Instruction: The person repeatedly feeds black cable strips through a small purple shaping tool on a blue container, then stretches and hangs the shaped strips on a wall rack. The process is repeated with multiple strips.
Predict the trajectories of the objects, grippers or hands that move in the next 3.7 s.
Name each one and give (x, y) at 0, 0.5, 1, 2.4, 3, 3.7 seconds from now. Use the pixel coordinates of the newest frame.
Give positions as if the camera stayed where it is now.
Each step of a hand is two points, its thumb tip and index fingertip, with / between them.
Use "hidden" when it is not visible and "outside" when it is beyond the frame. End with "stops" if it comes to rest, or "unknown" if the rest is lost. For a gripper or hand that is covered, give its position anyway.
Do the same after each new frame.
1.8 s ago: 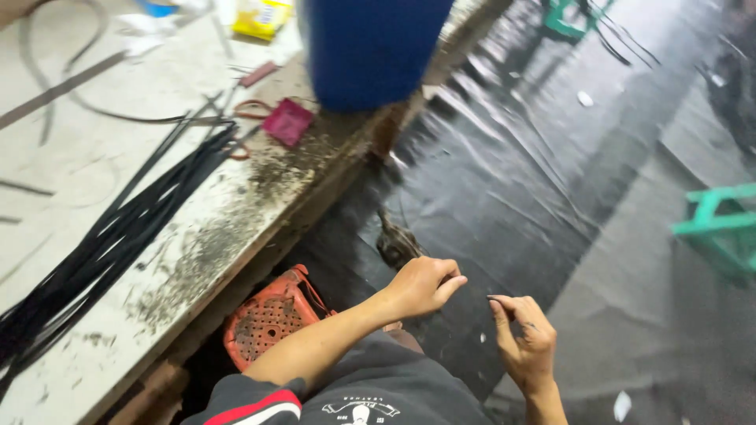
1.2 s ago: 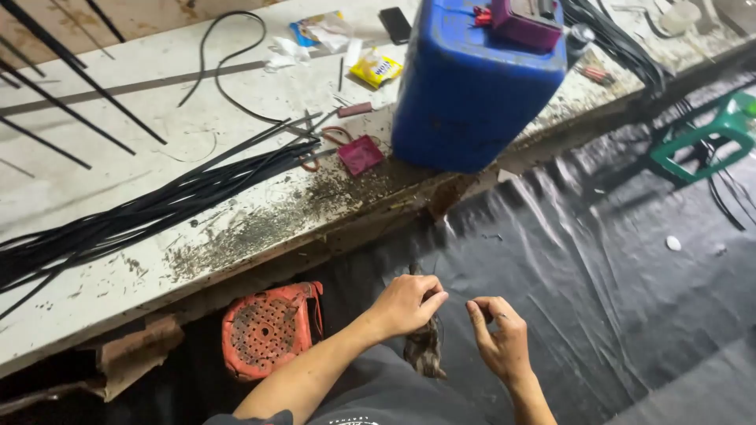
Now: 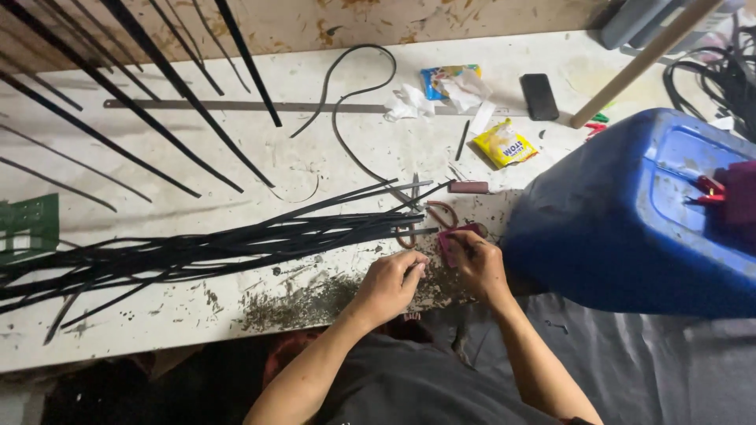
long black strip: hidden hidden hidden (372, 196) (387, 188) (387, 180)
left hand: (423, 267)/(427, 267) (414, 230)/(416, 233) (393, 223)/(395, 229) (342, 210)/(343, 203) (366, 203)/(373, 197) (377, 192)/(381, 181)
right hand: (452, 242)/(449, 238) (430, 204)/(431, 208) (390, 221)/(388, 213) (411, 185)/(409, 182) (407, 180)/(406, 175) (400, 176)/(395, 170)

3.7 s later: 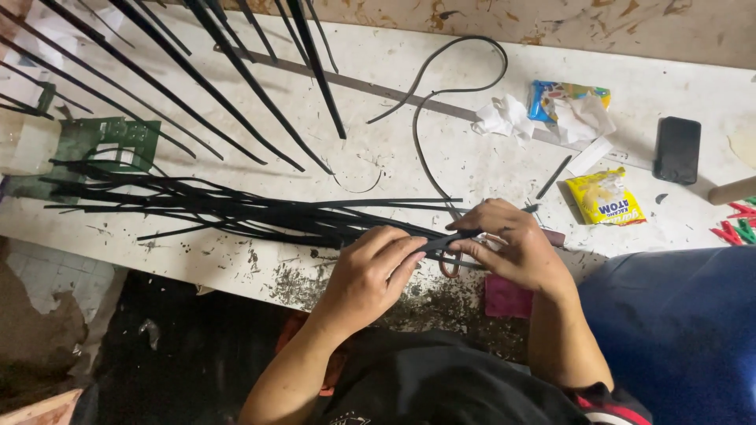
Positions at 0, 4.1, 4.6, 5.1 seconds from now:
black smartphone: (677, 150) hidden hidden (639, 58)
long black strip: (435, 243) (487, 95) stops
left hand: (419, 253)/(427, 243) (486, 100)/(484, 96) stops

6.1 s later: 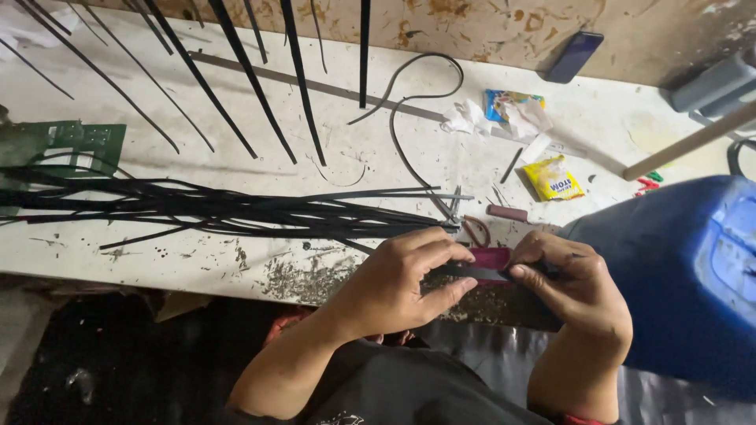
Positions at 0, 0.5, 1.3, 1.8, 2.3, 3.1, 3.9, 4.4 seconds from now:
long black strip: (475, 273) (533, 394) outside (709, 418) outside outside outside outside
left hand: (472, 289)/(474, 261) (512, 403)/(513, 388) outside (717, 403)/(702, 408) outside outside outside outside
right hand: (514, 271)/(515, 277) (579, 403)/(577, 407) outside outside outside outside outside outside

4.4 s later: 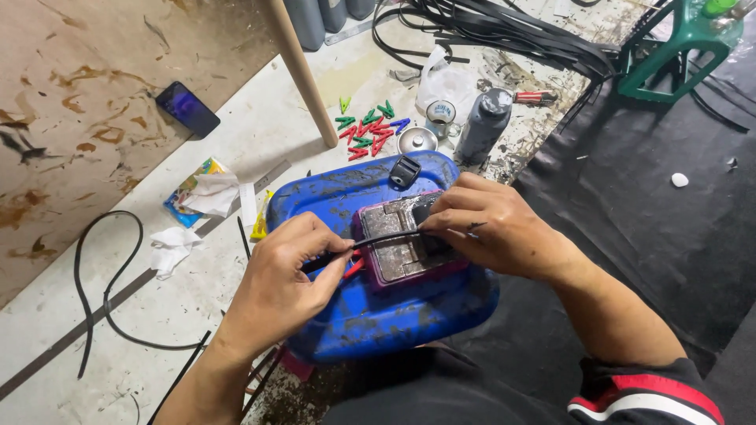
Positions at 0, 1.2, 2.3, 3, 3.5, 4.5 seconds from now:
long black strip: (384, 237) (437, 223) (440, 224) (426, 231) stops
left hand: (348, 252)/(349, 252) (405, 238)/(407, 238) (408, 239)/(408, 238) stops
right hand: (429, 226)/(424, 232) (480, 212)/(474, 218) (485, 210)/(480, 219) (442, 222)/(439, 229) (438, 221)/(440, 226) (443, 222)/(446, 224)

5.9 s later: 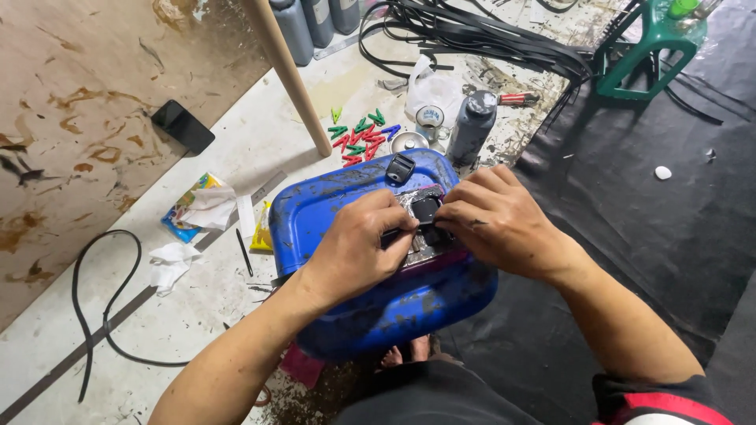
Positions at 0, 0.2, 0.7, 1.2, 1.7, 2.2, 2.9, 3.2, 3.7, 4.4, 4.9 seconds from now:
long black strip: (425, 224) (441, 220) (442, 219) (440, 221) (439, 221) (436, 222) (436, 221) (426, 224) (426, 224) (438, 220) (434, 221)
right hand: (435, 216)/(443, 218) (470, 208)/(475, 209) (476, 210)/(481, 210) (468, 212)/(475, 213) (468, 213)/(472, 212) (457, 214)/(462, 213) (454, 210)/(461, 212) (435, 218)/(442, 220) (436, 217)/(443, 218) (467, 211)/(471, 213) (453, 213)/(460, 213)

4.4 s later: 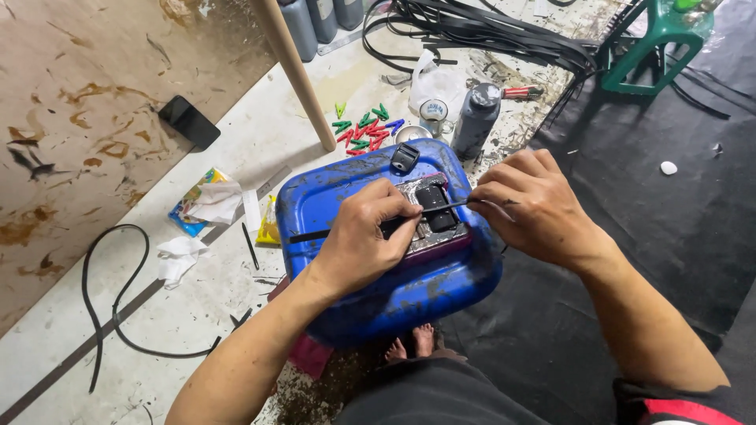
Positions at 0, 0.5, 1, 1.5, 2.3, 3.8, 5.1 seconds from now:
long black strip: (443, 208) (439, 208) (431, 211) (433, 210) (455, 203) (527, 204) outside
left hand: (416, 217)/(420, 217) (416, 216)/(420, 214) (418, 216)/(422, 216) (417, 217)/(420, 214) (413, 213)/(413, 218) (476, 202)/(476, 195) outside
right hand: (471, 199)/(475, 200) (457, 200)/(465, 200) (441, 205)/(448, 206) (444, 201)/(454, 203) (481, 194)/(490, 199) (563, 202)/(574, 205) outside

